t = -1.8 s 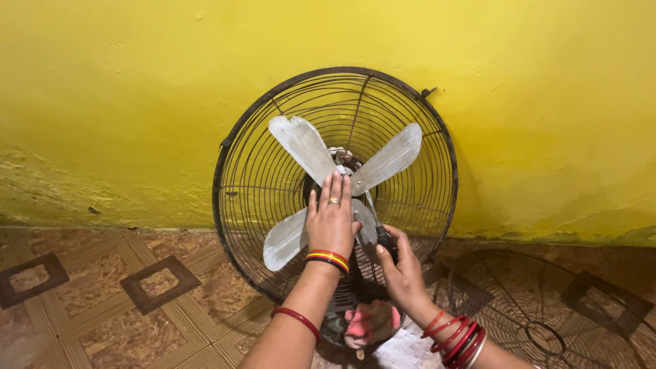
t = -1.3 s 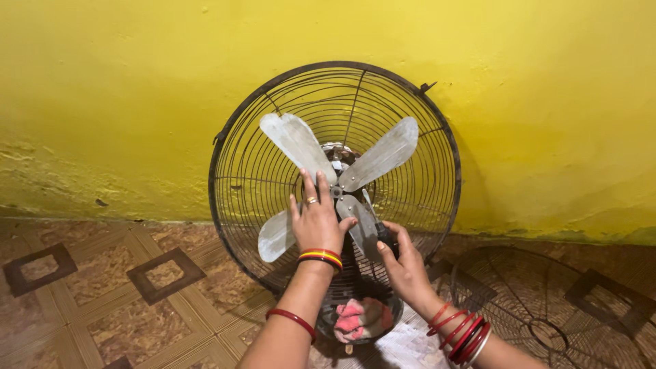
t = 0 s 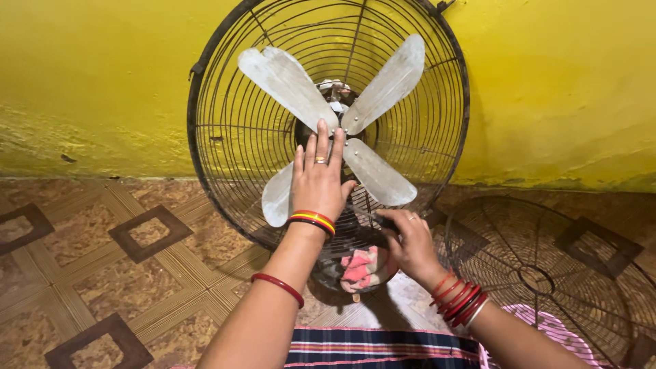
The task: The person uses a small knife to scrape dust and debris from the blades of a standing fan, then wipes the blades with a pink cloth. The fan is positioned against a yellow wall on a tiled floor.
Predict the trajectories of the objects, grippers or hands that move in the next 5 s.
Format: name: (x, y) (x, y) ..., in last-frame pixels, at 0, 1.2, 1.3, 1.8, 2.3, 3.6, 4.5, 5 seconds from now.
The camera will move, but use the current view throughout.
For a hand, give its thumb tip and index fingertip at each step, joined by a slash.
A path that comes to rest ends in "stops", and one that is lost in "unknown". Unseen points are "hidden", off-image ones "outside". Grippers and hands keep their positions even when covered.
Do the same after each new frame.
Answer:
small black-handled knife: (377, 220) (356, 241) stops
pink cloth: (365, 268) (368, 202) (376, 147) (419, 166) (414, 161) (434, 165) (354, 151) (381, 145)
left hand: (353, 185)/(337, 128) (330, 177)/(338, 137) (329, 180)/(337, 138) (330, 177)/(340, 140) (335, 179)/(341, 141) (338, 182)/(344, 142) (342, 183)/(335, 129) (352, 178)/(352, 112)
right hand: (385, 232)/(380, 213) (378, 205)/(375, 194) (385, 160)/(384, 141) (412, 178)/(418, 159) (418, 175)/(414, 158) (428, 167)/(446, 153) (362, 178)/(356, 138) (395, 161)/(387, 135)

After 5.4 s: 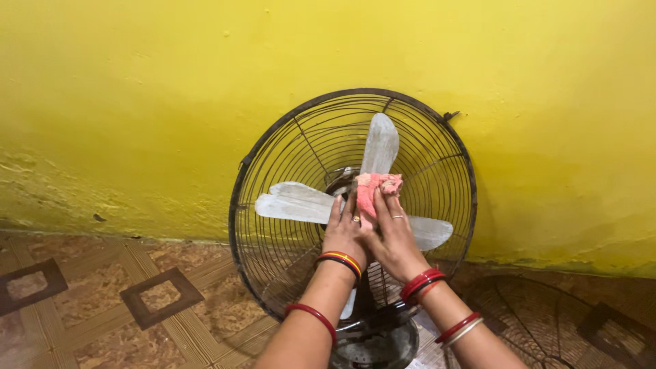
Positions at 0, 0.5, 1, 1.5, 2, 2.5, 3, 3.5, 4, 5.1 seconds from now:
pink cloth: (374, 194) (374, 178) (365, 168) (376, 172) (378, 196) (375, 207) (370, 198) (369, 189) (364, 184) (316, 138)
left hand: (371, 236)/(373, 199) (370, 245)/(375, 202) (371, 246)/(379, 201) (371, 255)/(374, 199) (369, 255)/(377, 204) (389, 239)/(392, 202) (380, 225)/(385, 200) (367, 214)/(370, 211) (359, 206)/(342, 175) (323, 164)/(334, 156)
right hand: (361, 226)/(378, 185) (376, 188)/(377, 176) (361, 177)/(363, 165) (379, 183)/(380, 168) (385, 197)/(387, 183) (375, 224)/(380, 207) (375, 222)/(379, 195) (356, 221)/(378, 196) (346, 228)/(365, 199) (339, 230)/(361, 198)

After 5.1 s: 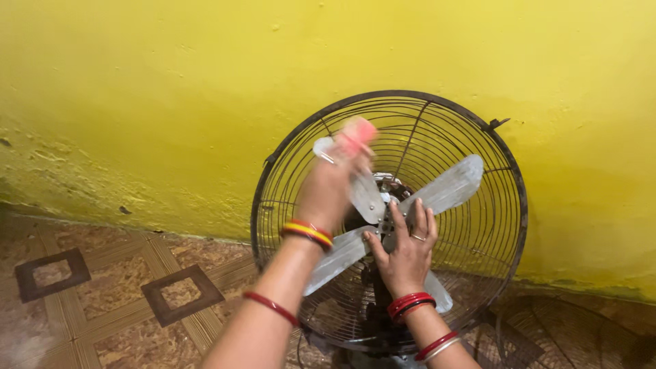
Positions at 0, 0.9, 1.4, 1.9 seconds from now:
pink cloth: (356, 138) (310, 226) (290, 255) (299, 280)
left hand: (360, 166)/(373, 158) (311, 257)/(320, 245) (294, 275)/(294, 272) (307, 300)/(288, 266)
right hand: (368, 236)/(394, 204) (388, 234)/(413, 229) (391, 234)/(400, 247) (394, 234)/(403, 248)

